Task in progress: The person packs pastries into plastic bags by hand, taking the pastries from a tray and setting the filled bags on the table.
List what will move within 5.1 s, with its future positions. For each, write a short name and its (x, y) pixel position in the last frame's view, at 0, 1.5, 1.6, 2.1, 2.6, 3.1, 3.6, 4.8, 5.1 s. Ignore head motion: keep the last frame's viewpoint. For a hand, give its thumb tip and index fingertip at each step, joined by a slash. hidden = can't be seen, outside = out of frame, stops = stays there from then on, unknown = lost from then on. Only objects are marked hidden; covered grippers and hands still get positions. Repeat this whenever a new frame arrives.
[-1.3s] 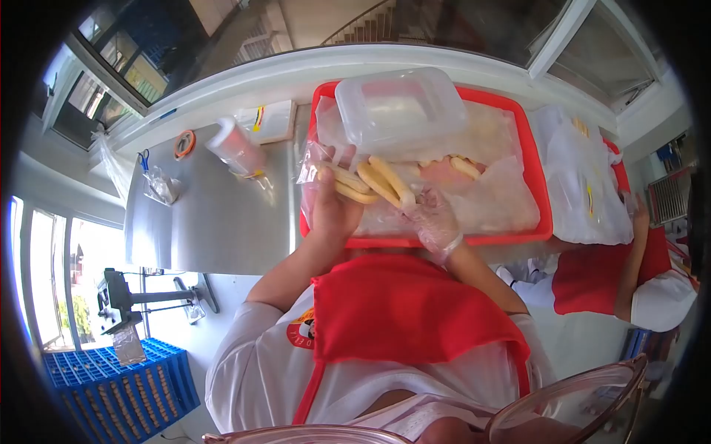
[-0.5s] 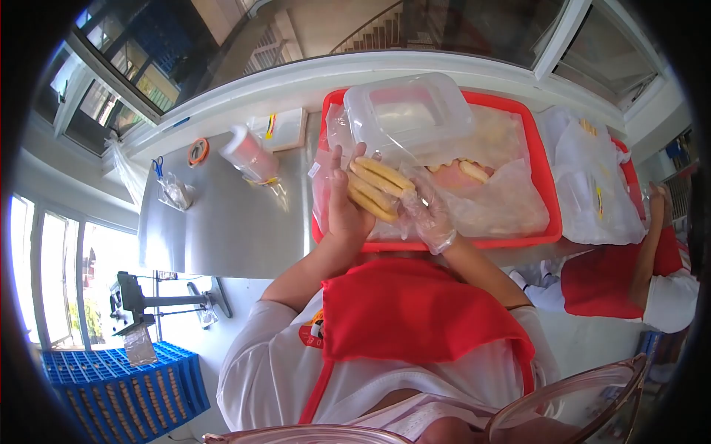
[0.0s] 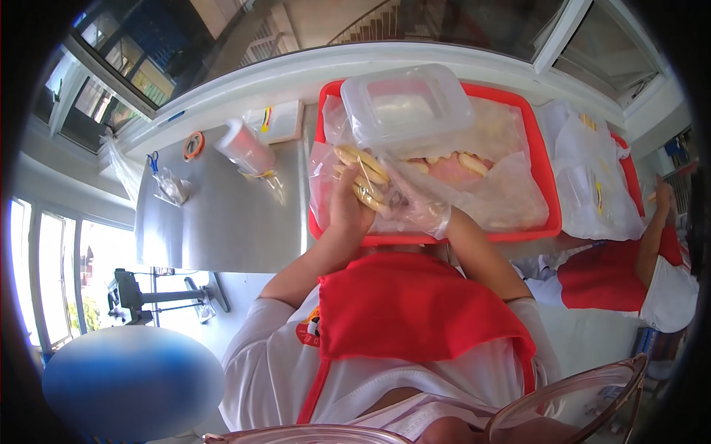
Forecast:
clear plastic bag of pastries: (364, 180) (366, 245) (373, 243) (385, 244) (387, 250) (387, 244) (381, 243) (356, 226) (357, 229)
pair of long yellow pastries: (362, 165) (364, 236) (367, 232) (378, 236) (385, 246) (389, 239) (383, 240) (350, 226) (350, 228)
left hand: (352, 165)/(360, 152) (357, 245)/(362, 225) (362, 240)/(367, 220) (367, 234)/(374, 228) (373, 227)/(380, 225) (364, 202)/(382, 207) (367, 209)/(380, 207) (323, 200)/(339, 197) (321, 201)/(337, 200)
right hand: (388, 209)/(385, 162) (386, 250)/(369, 237) (402, 251)/(385, 232) (409, 248)/(395, 223) (408, 254)/(395, 230) (405, 269)/(396, 228) (394, 243)/(386, 233) (471, 132)/(480, 124) (474, 154)/(478, 141)

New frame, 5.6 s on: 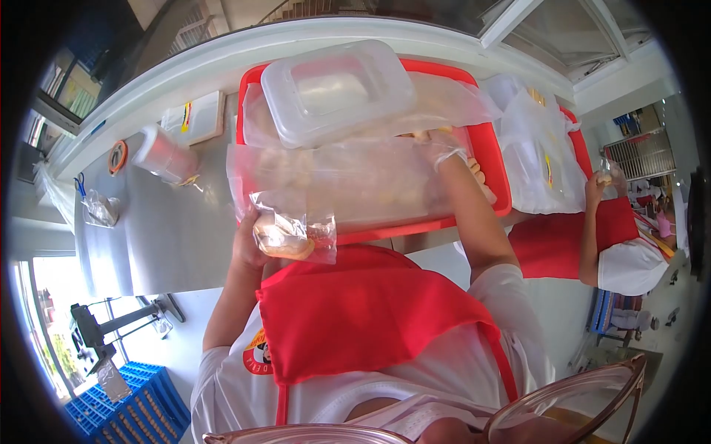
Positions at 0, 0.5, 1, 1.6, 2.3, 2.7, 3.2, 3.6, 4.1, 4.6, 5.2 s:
clear plastic bag of pastries: (291, 232) (293, 232) (296, 230) (315, 222) (323, 236) (331, 240) (330, 233) (336, 234) (340, 224) (348, 224) (330, 233)
pair of long yellow pastries: (283, 233) (286, 232) (290, 227) (305, 218) (317, 232) (328, 236) (326, 233) (333, 235) (339, 227) (347, 230) (328, 238)
pair of long yellow pastries: hidden hidden hidden (377, 201) (356, 212) (350, 217) (341, 206) (339, 210) (336, 202) (339, 203) (311, 223)
left hand: (250, 205)/(268, 202) (252, 204)/(270, 200) (253, 204)/(273, 200) (268, 202)/(292, 202) (284, 212)/(306, 207) (314, 230)/(309, 203) (285, 217)/(299, 200) (312, 223)/(313, 206) (315, 221)/(314, 200) (284, 220)/(335, 203) (303, 195)/(309, 198)
right hand: (418, 130)/(422, 117) (412, 116)/(418, 102) (409, 123)/(413, 107) (399, 213)/(381, 197) (387, 229)/(388, 204) (390, 225)/(382, 205) (381, 202)/(379, 190) (368, 202)/(371, 197) (363, 191)/(364, 182) (350, 188)/(354, 172) (327, 201)/(320, 188)

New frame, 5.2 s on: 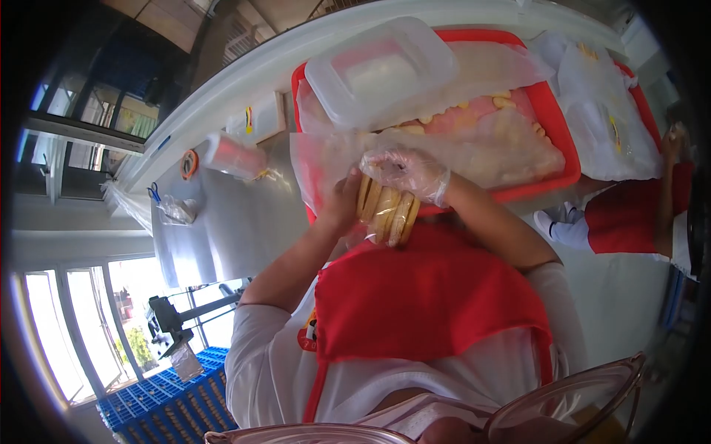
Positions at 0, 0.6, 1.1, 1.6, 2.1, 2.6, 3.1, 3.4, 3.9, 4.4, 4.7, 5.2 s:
clear plastic bag of pastries: (388, 208) (377, 220) (373, 220) (372, 220) (375, 217) (379, 204) (380, 199) (380, 202) (378, 202) (371, 214) (366, 211) (353, 211)
pair of long yellow pastries: (387, 212) (375, 227) (372, 223) (375, 221) (379, 215) (379, 206) (380, 198) (380, 202) (379, 203) (372, 214) (372, 210) (359, 210)
pair of long yellow pastries: (369, 199) (355, 220) (353, 218) (356, 209) (374, 193) (376, 184) (378, 177) (378, 181) (374, 183) (365, 193) (361, 190) (349, 189)
left hand: (359, 173)/(368, 177) (353, 165)/(355, 168) (367, 191)/(370, 174) (348, 193)/(369, 162) (368, 223)/(343, 177) (381, 225)/(340, 174) (377, 218)/(342, 181) (368, 221)/(367, 198) (370, 213)/(345, 177) (342, 198)/(368, 197) (349, 203)/(365, 196) (346, 217)/(325, 173)
right hand: (377, 175)/(372, 164) (365, 198)/(362, 191) (368, 186)/(374, 194) (395, 214)/(384, 199) (445, 208)/(421, 204) (406, 215)/(401, 199) (409, 213)/(405, 196) (407, 205)/(403, 195) (407, 206)/(407, 183) (409, 229)/(392, 198) (395, 218)/(388, 199) (394, 229)/(382, 193)

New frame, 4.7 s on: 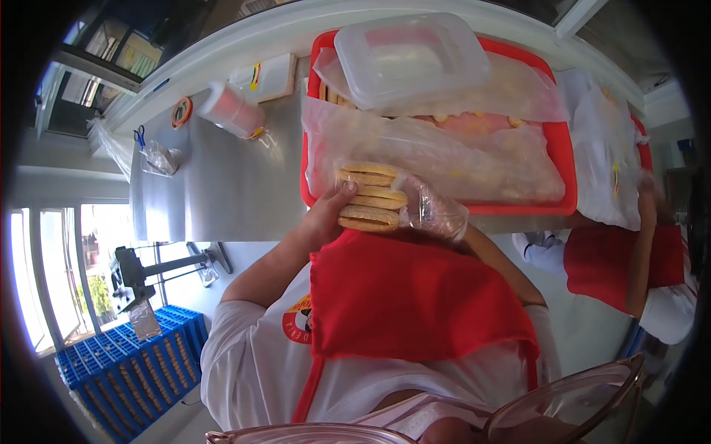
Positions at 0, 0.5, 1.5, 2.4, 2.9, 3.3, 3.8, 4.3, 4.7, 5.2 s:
clear plastic bag of pastries: (372, 198) (361, 195) (247, 185) stops
clear plastic bag: hidden hidden hidden (214, 91) (308, 122) (389, 147) (375, 160) (396, 167) (350, 171) (421, 160)
translucent white liner sheet: (433, 155) (433, 155) (433, 155) (433, 155) (433, 155) (433, 155) (433, 155) (433, 155) (426, 163) (444, 179)
left hand: (354, 185)/(369, 181) (349, 199)/(333, 148) (260, 175)/(249, 158) (207, 99)/(204, 93) (284, 117)/(296, 128) (351, 145)/(349, 137) (349, 142)/(334, 150) (359, 168)/(355, 170) (312, 159)/(303, 166) (397, 153)/(392, 153)
right hand: (396, 210)/(393, 190) (394, 221)/(389, 183) (424, 166)/(424, 148) (422, 168)/(420, 157) (412, 156)/(433, 104) (413, 137)/(408, 133) (414, 149)/(430, 134) (435, 177)/(445, 171) (528, 152)/(537, 144) (526, 233)/(520, 232)

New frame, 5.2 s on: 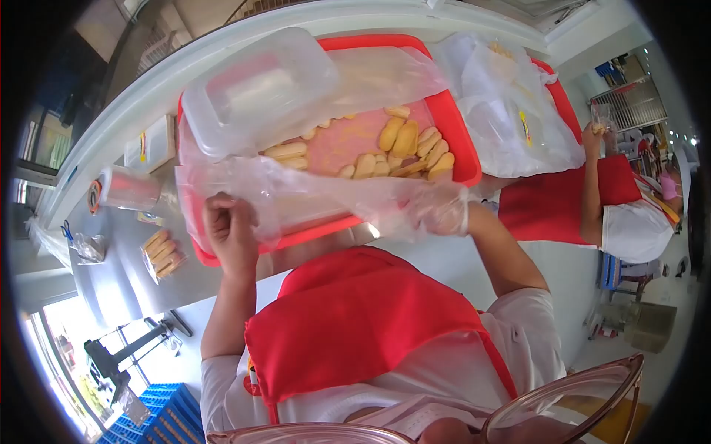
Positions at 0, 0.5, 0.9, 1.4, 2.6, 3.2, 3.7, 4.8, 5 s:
clear plastic bag: (267, 200) (351, 171) (356, 168) (354, 169) (351, 167) (348, 163) (347, 163) (324, 154) (315, 151)
pair of long yellow pastries: hidden hidden hidden hidden hidden hidden (389, 133) (318, 161) (301, 151)
left hand: (242, 201)/(235, 205) (342, 182)/(346, 179) (345, 180)/(349, 177) (341, 182)/(347, 173) (337, 178)/(340, 172) (336, 177)/(338, 168) (333, 173)/(333, 163) (351, 179)/(358, 178) (349, 178)/(355, 175)
right hand: (423, 224)/(416, 225) (454, 168)/(428, 155) (414, 128)/(391, 111) (416, 153)/(413, 149) (419, 159)/(419, 152) (402, 136)/(404, 130) (393, 143)/(396, 134) (351, 160)/(335, 154) (339, 173)/(326, 148)

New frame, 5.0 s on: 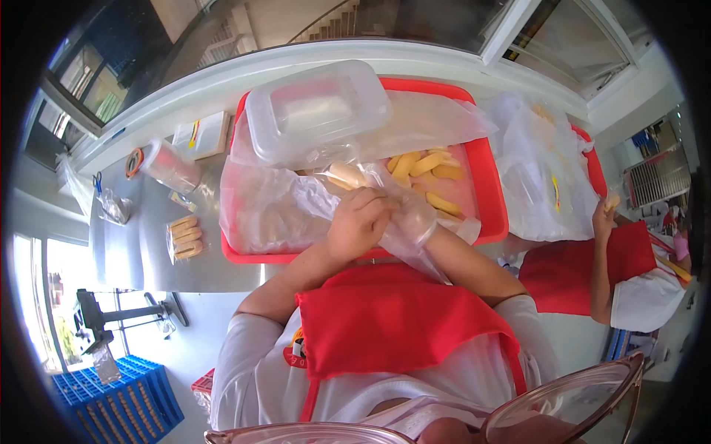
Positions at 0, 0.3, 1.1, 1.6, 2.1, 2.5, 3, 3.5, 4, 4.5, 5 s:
clear plastic bag: (361, 180) (371, 180) (364, 187) (356, 193) (353, 191) (349, 189) (328, 178) (328, 171) (335, 169) (349, 170) (356, 192)
pair of long yellow pastries: (348, 176) (356, 180) (348, 195) (335, 203) (332, 200) (329, 199) (322, 195) (323, 185) (331, 187) (345, 190) (354, 211)
pair of long yellow pastries: hidden hidden hidden hidden hidden (417, 172) (424, 184) (402, 194) (357, 172) (351, 158) (362, 187)
left hand: (387, 211)/(393, 208) (406, 236)/(414, 234) (350, 184)/(359, 167) (331, 186)/(342, 176) (332, 186)/(341, 176) (330, 185)/(337, 175) (308, 178)/(319, 169) (299, 168)/(322, 153) (326, 171)/(331, 154) (328, 185)/(345, 157) (321, 175)/(341, 170)
right hand: (378, 205)/(371, 180) (390, 186)/(373, 174) (358, 217)/(352, 197) (427, 182)/(425, 177) (430, 167)/(417, 155) (426, 177)/(419, 163) (437, 197)/(440, 177) (416, 218)/(426, 196) (396, 200)/(391, 179) (390, 185)/(390, 161) (394, 216)/(380, 186)

